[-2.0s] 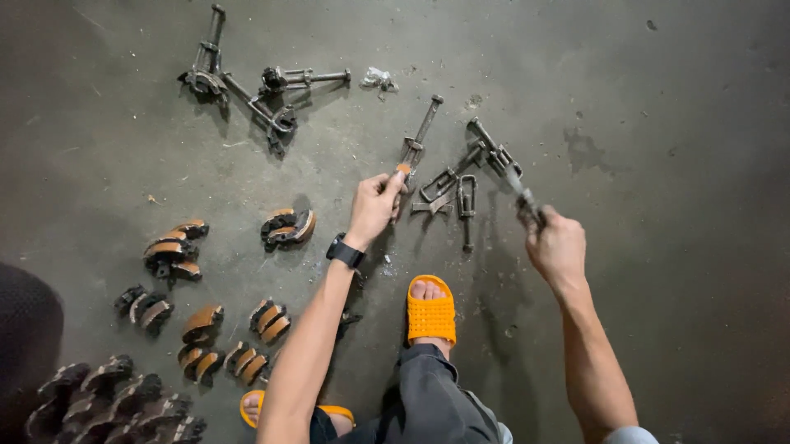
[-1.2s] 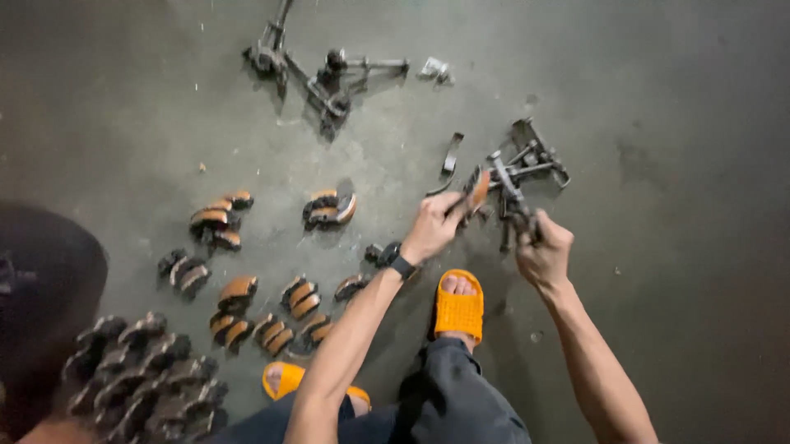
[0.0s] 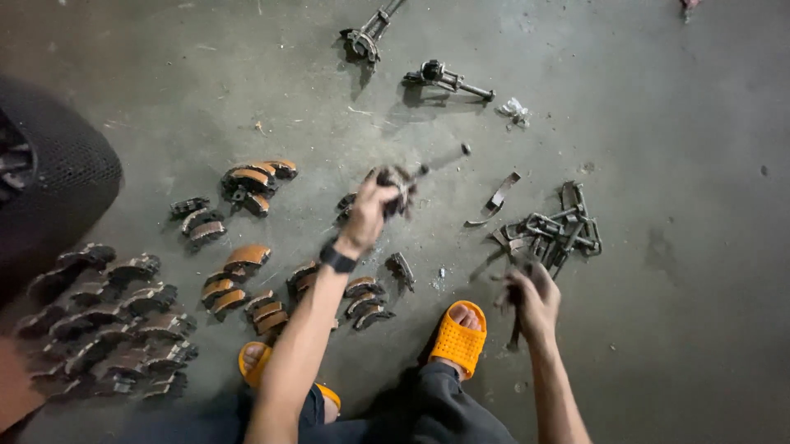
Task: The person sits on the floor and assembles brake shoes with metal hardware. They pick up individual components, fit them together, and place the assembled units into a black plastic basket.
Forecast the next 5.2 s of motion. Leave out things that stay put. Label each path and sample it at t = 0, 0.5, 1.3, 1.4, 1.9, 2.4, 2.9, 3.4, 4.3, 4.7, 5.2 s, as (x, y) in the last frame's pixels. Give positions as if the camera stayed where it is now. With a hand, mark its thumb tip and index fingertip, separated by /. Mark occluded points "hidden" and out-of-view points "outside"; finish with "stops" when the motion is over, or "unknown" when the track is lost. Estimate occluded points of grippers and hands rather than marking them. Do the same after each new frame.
metal wrench: (515, 308) (508, 268) (507, 288) (510, 284) (560, 257) (568, 275) (543, 268) (579, 311) (511, 247) (512, 259) (512, 284)
metal screw clamp: (422, 170) (463, 243) (475, 267) (475, 265) (533, 210) (568, 227) (580, 231) hidden hidden hidden hidden
metal screw clamp: (457, 84) (457, 84) (457, 84) (457, 84) (457, 84) (457, 84) (457, 84) (457, 84) (460, 230) (466, 251) (470, 263)
curved brake shoe: (395, 191) (438, 261) (453, 252) (452, 249) (489, 184) (517, 224) (522, 221) (395, 212) stops
curved brake shoe: (431, 73) (431, 73) (431, 73) (431, 73) (431, 73) (431, 73) (431, 73) (431, 73) (435, 245) (437, 256) (455, 245)
left hand: (403, 185)/(412, 181) (454, 268)/(446, 243) (473, 259)/(460, 259) (476, 257)/(461, 258) (506, 200)/(480, 193) (522, 225)/(506, 238) (516, 228)/(520, 227) (424, 136)/(409, 99) (451, 253)/(446, 229) (437, 219)/(438, 235) (472, 248)/(455, 253)
right hand: (511, 271)/(515, 268) (491, 250)/(487, 248) (482, 282)/(490, 270) (481, 287)/(495, 268) (547, 261)/(566, 263) (563, 272)/(563, 275) (545, 273)/(549, 288) (569, 288)/(569, 282) (489, 236)/(490, 239) (514, 255)/(520, 233) (482, 289)/(494, 268)

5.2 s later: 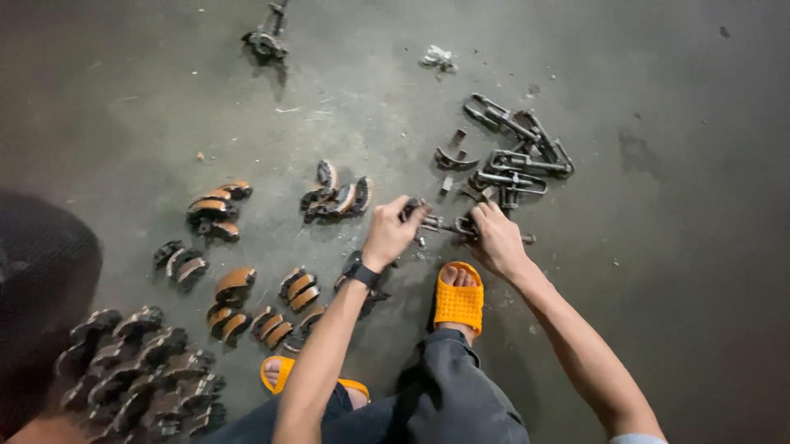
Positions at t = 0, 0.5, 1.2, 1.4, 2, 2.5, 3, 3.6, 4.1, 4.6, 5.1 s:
metal wrench: (491, 232) (528, 208) (523, 212) (514, 222) (520, 194) (541, 208) (506, 232) (454, 192) (461, 230) (472, 214) (491, 233)
metal screw clamp: (438, 224) (465, 137) (492, 140) (483, 147) (517, 136) hidden hidden hidden hidden hidden hidden
metal screw clamp: (274, 17) (274, 17) (274, 17) (274, 17) (274, 17) (274, 17) (277, 33) (388, 191) (412, 205) (427, 207) (438, 274)
curved brake shoe: (412, 211) (437, 127) (457, 154) (454, 165) (470, 160) hidden hidden hidden hidden hidden hidden
curved brake shoe: (264, 46) (264, 46) (264, 46) (264, 46) (264, 46) (264, 46) (287, 58) (367, 223) (384, 215) (391, 211) (377, 205)
left hand: (428, 209)/(416, 219) (453, 145)/(431, 150) (461, 153)/(454, 172) (458, 163)/(452, 179) (455, 169)/(460, 180) (336, 148)/(319, 124) (293, 71)/(282, 48) (389, 221)/(381, 197) (408, 222)/(387, 185) (398, 192)/(397, 217) (442, 258)/(436, 283)
right hand: (464, 245)/(469, 222) (523, 217)/(537, 211) (521, 193)/(518, 200) (506, 222)/(506, 222) (518, 204)/(518, 214) (523, 210)/(537, 199) (498, 225)/(495, 227) (422, 180)/(424, 183) (444, 208)/(439, 211) (468, 217)/(468, 196) (458, 270)/(437, 268)

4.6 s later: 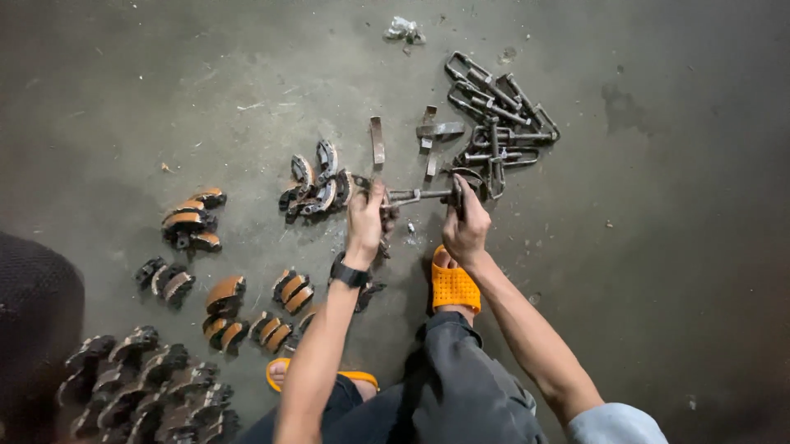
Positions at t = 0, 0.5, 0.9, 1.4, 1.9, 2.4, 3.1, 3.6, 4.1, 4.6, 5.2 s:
metal wrench: (460, 197) (481, 220) (501, 151) (455, 222) (499, 212) (487, 212) (478, 232) (489, 249) (530, 223) (491, 216) (427, 200)
metal screw clamp: (413, 195) (432, 264) (383, 184) (420, 217) (437, 209) (440, 203) (451, 234) (449, 238) (510, 180) (454, 191) (201, 151)
curved brake shoe: (377, 203) (360, 201) (345, 198) (390, 202) (416, 234) (418, 224) (425, 215) (418, 197) (395, 155) (265, 173) hidden
left hand: (381, 183)/(384, 209) (435, 245)/(432, 271) (366, 199)/(355, 183) (403, 201)/(392, 215) (433, 235)/(421, 213) (427, 216)/(420, 209) (439, 224)/(433, 227) (437, 207)/(431, 206) (398, 158)/(395, 146) (278, 163)/(281, 177) (190, 138)/(239, 146)
right hand: (457, 201)/(454, 179) (451, 264)/(429, 263) (480, 150)/(482, 152) (455, 226)/(451, 221) (463, 197)/(463, 199) (469, 192)/(463, 195) (468, 248)/(476, 237) (477, 252)/(475, 256) (520, 205)/(517, 215) (476, 202)/(475, 217) (419, 191)/(416, 202)

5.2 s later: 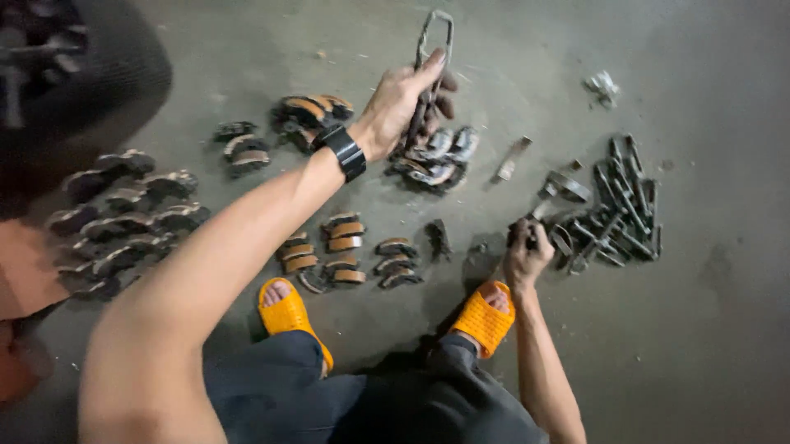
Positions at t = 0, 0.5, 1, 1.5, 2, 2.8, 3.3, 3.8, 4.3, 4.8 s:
metal wrench: (526, 234) (356, 221) hidden hidden hidden hidden hidden hidden hidden hidden
metal screw clamp: (432, 68) (289, 207) hidden hidden hidden hidden hidden hidden hidden hidden
bunch of metal clamps: (617, 207) (617, 207) (617, 207) (617, 207) (617, 207) (609, 201) (605, 199) (572, 190) (577, 186) outside
curved metal strip: (512, 159) (512, 159) (512, 159) (512, 159) (512, 159) (512, 159) (560, 198) hidden hidden hidden
left hand: (440, 51)/(454, 85) (296, 219)/(302, 216) outside outside (7, 132)/outside (482, 160)/(502, 142) (575, 203)/(540, 180) (568, 201)/(535, 187) (557, 203)/(547, 184) (203, 52)/outside
right hand: (524, 222)/(513, 229) (343, 213)/(356, 224) (302, 206)/(284, 188) (196, 168)/(160, 120) unknown

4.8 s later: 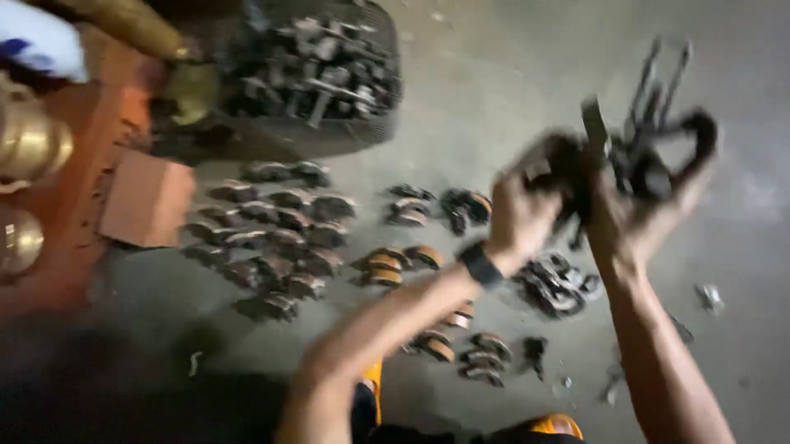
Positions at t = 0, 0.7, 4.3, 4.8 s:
bunch of metal clamps: (623, 154) (293, 42) (291, 74) (291, 74)
handful of metal hardware: hidden (489, 212) hidden (299, 61)
left hand: (563, 180)/(559, 141) (263, 64)/(256, 30) (352, 307)/(359, 300) (325, 319)/(331, 315)
right hand: (591, 132)/(691, 114) (312, 53)/(332, 61) unknown

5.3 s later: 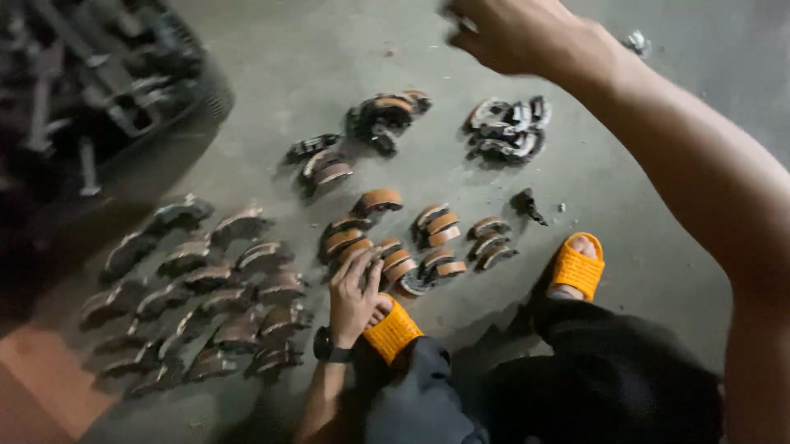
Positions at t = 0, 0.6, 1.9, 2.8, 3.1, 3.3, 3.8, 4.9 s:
curved brake shoe: hidden (492, 103) (508, 140) (474, 140) (489, 85) (499, 90) stops
curved brake shoe: hidden (523, 111) (523, 111) (515, 99) (568, 36) (520, 47) (505, 70) (505, 70)
curved brake shoe: hidden (517, 145) (517, 145) (517, 145) (517, 145) (517, 145) (525, 151) (500, 144)
curved brake shoe: hidden hidden hidden hidden (498, 139) (498, 139) (498, 139) (564, 150)
left hand: (380, 262)/(382, 250) (478, 125)/(474, 112) (511, 149)/(500, 135) (477, 145)/(468, 130) (492, 88)/(480, 79) (485, 101)/(482, 85) (521, 165)/(517, 161) (499, 145)/(505, 140)

